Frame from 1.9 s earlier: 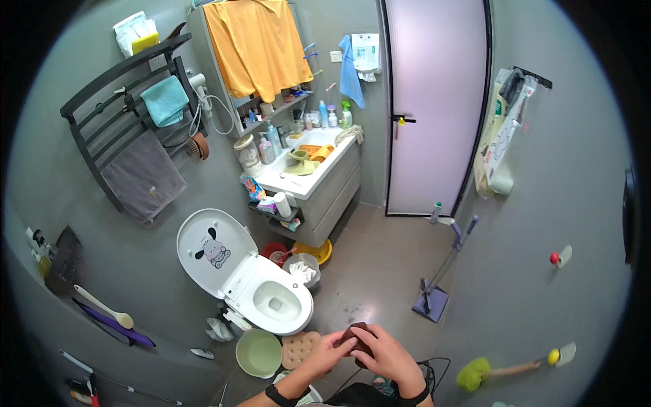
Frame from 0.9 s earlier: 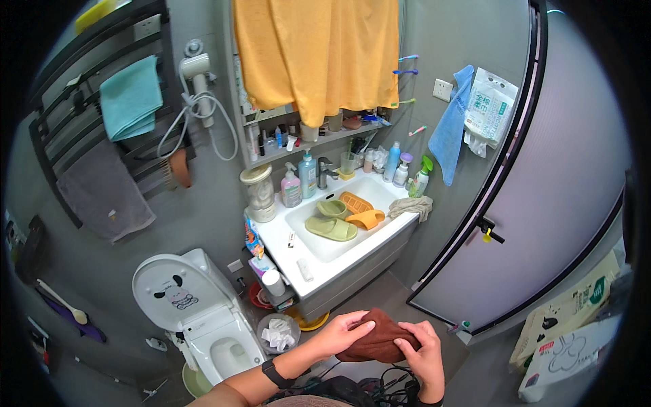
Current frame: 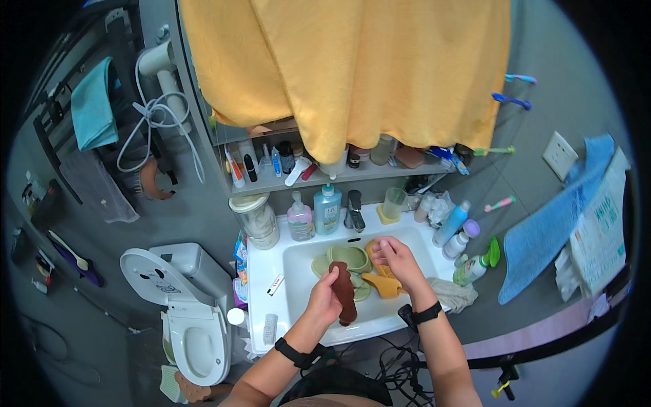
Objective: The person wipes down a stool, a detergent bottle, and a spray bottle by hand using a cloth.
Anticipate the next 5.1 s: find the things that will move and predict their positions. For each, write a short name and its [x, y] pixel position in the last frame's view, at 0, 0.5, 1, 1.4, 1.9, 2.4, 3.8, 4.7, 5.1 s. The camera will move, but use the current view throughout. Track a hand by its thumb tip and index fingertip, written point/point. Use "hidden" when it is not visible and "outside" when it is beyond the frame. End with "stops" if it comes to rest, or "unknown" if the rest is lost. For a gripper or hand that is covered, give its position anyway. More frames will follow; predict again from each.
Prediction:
brown cloth: [344, 292] [347, 265] [355, 274] [352, 259] [367, 256] [352, 265] [356, 263] [351, 261] [350, 261]
left hand: [334, 266]/[343, 267] [341, 251]/[346, 250] [362, 251]/[361, 248] [343, 254]/[344, 254] [356, 248]/[366, 249] [351, 250]/[360, 253] [353, 259]/[361, 255] [345, 247]/[362, 248] [350, 252]/[360, 253]
right hand: [383, 241]/[375, 240] [367, 196]/[360, 202] [362, 257]/[355, 248] [356, 239]/[347, 243] [365, 239]/[363, 244] [352, 248]/[354, 255] [357, 249]/[358, 248] [355, 263]/[353, 248] [353, 251]/[353, 251]

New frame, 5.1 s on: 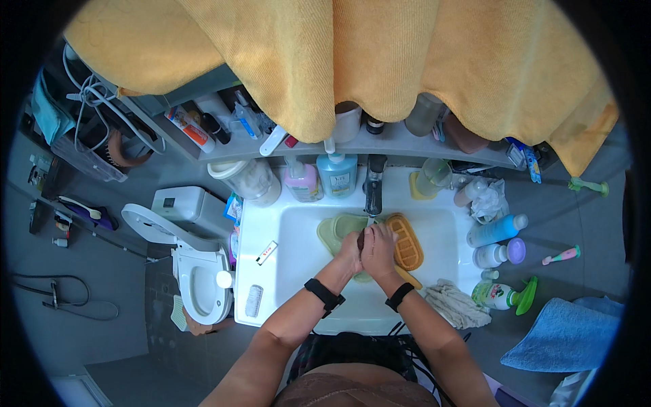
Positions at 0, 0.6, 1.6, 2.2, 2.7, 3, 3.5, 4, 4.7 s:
brown cloth: [361, 241] [357, 242] [358, 239] [362, 241] [374, 263] [372, 260] [379, 240] [371, 247] [379, 209]
left hand: [364, 227]/[377, 231] [346, 225]/[347, 222] [372, 255]/[370, 233] [347, 244]/[356, 231] [368, 242]/[372, 240] [365, 232]/[373, 236] [350, 229]/[346, 228] [366, 238]/[376, 236] [354, 239]/[364, 244]
right hand: [365, 233]/[366, 231] [377, 247]/[366, 241] [377, 228]/[370, 224] [388, 229]/[375, 228] [375, 227]/[374, 236] [383, 231]/[383, 230] [384, 233]/[379, 229] [376, 227]/[380, 234] [382, 213]/[386, 200]

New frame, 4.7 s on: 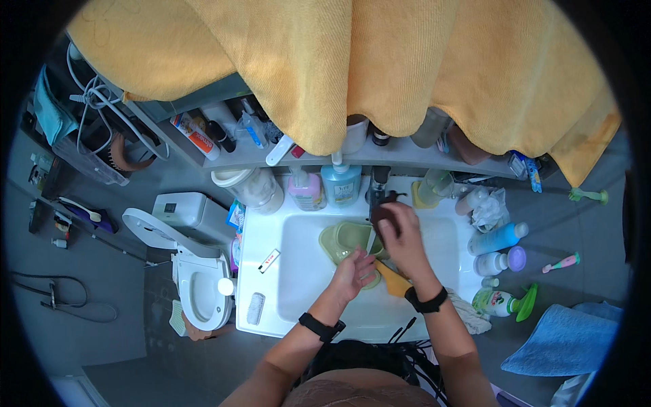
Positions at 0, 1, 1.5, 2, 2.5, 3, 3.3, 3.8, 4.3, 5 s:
brown cloth: [384, 219] [388, 185] [392, 195] [362, 233] [371, 252] [371, 254] [366, 258] [375, 267] [376, 263] [365, 273]
left hand: [357, 247]/[366, 252] [355, 271]/[364, 269] [362, 275]/[369, 276] [349, 247]/[368, 250] [366, 242]/[375, 239] [361, 242]/[367, 240] [355, 247]/[365, 245] [366, 248]/[381, 253] [384, 277]/[385, 277] [379, 285]/[373, 286]
right hand: [386, 223]/[390, 210] [383, 175]/[382, 169] [391, 197]/[388, 193] [379, 220]/[368, 214] [371, 241]/[372, 234] [376, 192]/[383, 173] [368, 204]/[374, 187] [389, 244]/[370, 246] [382, 242]/[364, 248] [360, 251]/[360, 252]

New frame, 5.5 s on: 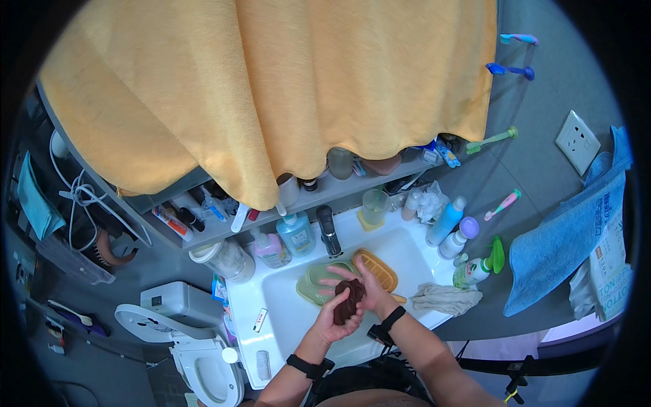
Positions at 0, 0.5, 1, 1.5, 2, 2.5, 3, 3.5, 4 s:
brown cloth: [348, 300] [343, 305] [356, 308] [357, 311] [359, 315] outside outside outside outside
left hand: [347, 289]/[358, 301] [357, 310]/[359, 313] [366, 313]/[363, 313] [377, 305]/[374, 306] [372, 332]/[367, 331] outside outside outside outside
right hand: [357, 259]/[330, 270] [331, 288]/[326, 285] [336, 289]/[336, 292] [350, 288]/[350, 289] [349, 295]/[344, 301] outside outside outside outside

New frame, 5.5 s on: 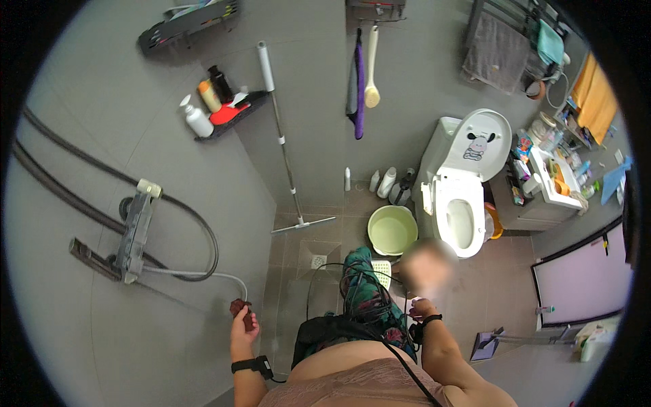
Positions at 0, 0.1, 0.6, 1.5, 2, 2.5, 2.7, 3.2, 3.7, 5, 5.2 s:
brown cloth: [241, 312] [241, 309] [254, 284] [314, 195] [319, 192] [334, 203] [335, 208] [343, 208] [350, 205] [341, 209] [337, 210]
white toilet lid with cartoon dog sticker: [478, 144] [478, 144] [478, 144] [484, 147] [473, 198] [463, 213] stops
left hand: [246, 306]/[248, 310] [244, 304]/[246, 307] [259, 278]/[260, 283] [319, 192]/[318, 198] [326, 192]/[324, 196] [338, 201]/[336, 207] [339, 206]/[339, 212] [348, 208]/[348, 211] [355, 208]/[353, 210] [346, 210]/[343, 212] [343, 211]/[339, 213]
right hand: [412, 301]/[411, 306] [410, 302]/[409, 305] [441, 259]/[443, 262] [477, 136]/[477, 135] [470, 234]/[474, 230] [442, 258]/[455, 258] [440, 258]/[453, 257] [447, 259]/[458, 252] [466, 272]/[473, 259] [410, 226]/[412, 228] [409, 222]/[411, 217]

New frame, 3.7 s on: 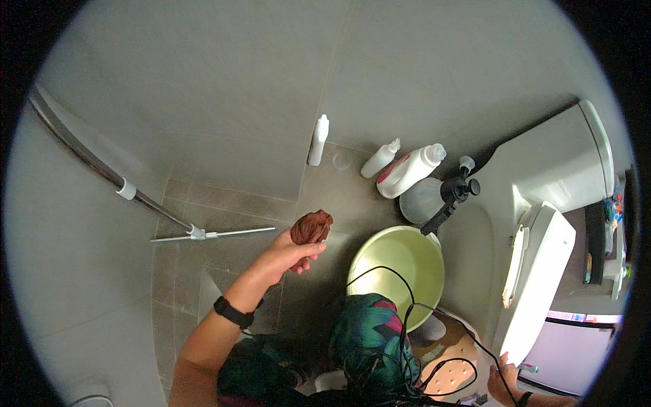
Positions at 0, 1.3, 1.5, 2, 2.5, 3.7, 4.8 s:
brown cloth: [310, 230] [277, 262] [262, 267] [245, 272] [259, 264] [284, 264] [273, 271]
light green plastic basin: [397, 275] [387, 265] [396, 277] [434, 285] [579, 266] [557, 308] [557, 308]
tan plastic stool: [449, 366] [449, 366] [449, 366] [449, 366] [449, 366] [449, 366] [424, 350]
left hand: [323, 245]/[317, 243] [293, 273]/[284, 267] [283, 274]/[273, 269] [264, 279]/[254, 271] [277, 271]/[267, 262] [300, 270]/[287, 265] [291, 282]/[280, 273]
right hand: [490, 372]/[506, 354] [427, 274]/[427, 273] [435, 278]/[438, 264] [474, 292]/[486, 276] [549, 325]/[548, 313] [456, 343]/[453, 338] [417, 309]/[419, 304]

